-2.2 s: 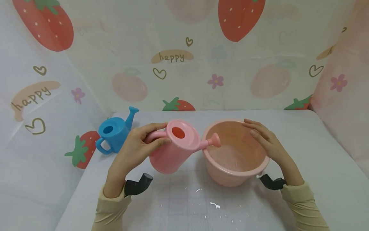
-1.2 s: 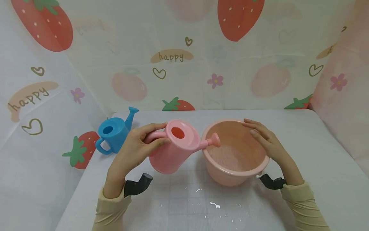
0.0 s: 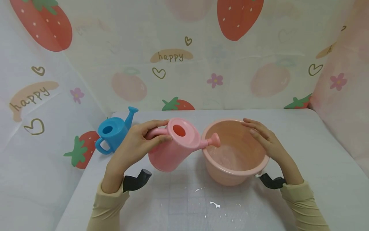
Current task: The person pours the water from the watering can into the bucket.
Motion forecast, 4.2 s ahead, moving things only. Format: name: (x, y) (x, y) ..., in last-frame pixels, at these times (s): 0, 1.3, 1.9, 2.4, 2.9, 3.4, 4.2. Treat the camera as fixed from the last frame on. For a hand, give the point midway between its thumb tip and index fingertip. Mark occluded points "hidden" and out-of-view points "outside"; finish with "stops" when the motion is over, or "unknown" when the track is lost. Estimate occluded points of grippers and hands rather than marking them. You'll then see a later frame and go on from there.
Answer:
left hand: (169, 130) (173, 127) (174, 126) (175, 125) (175, 125) stops

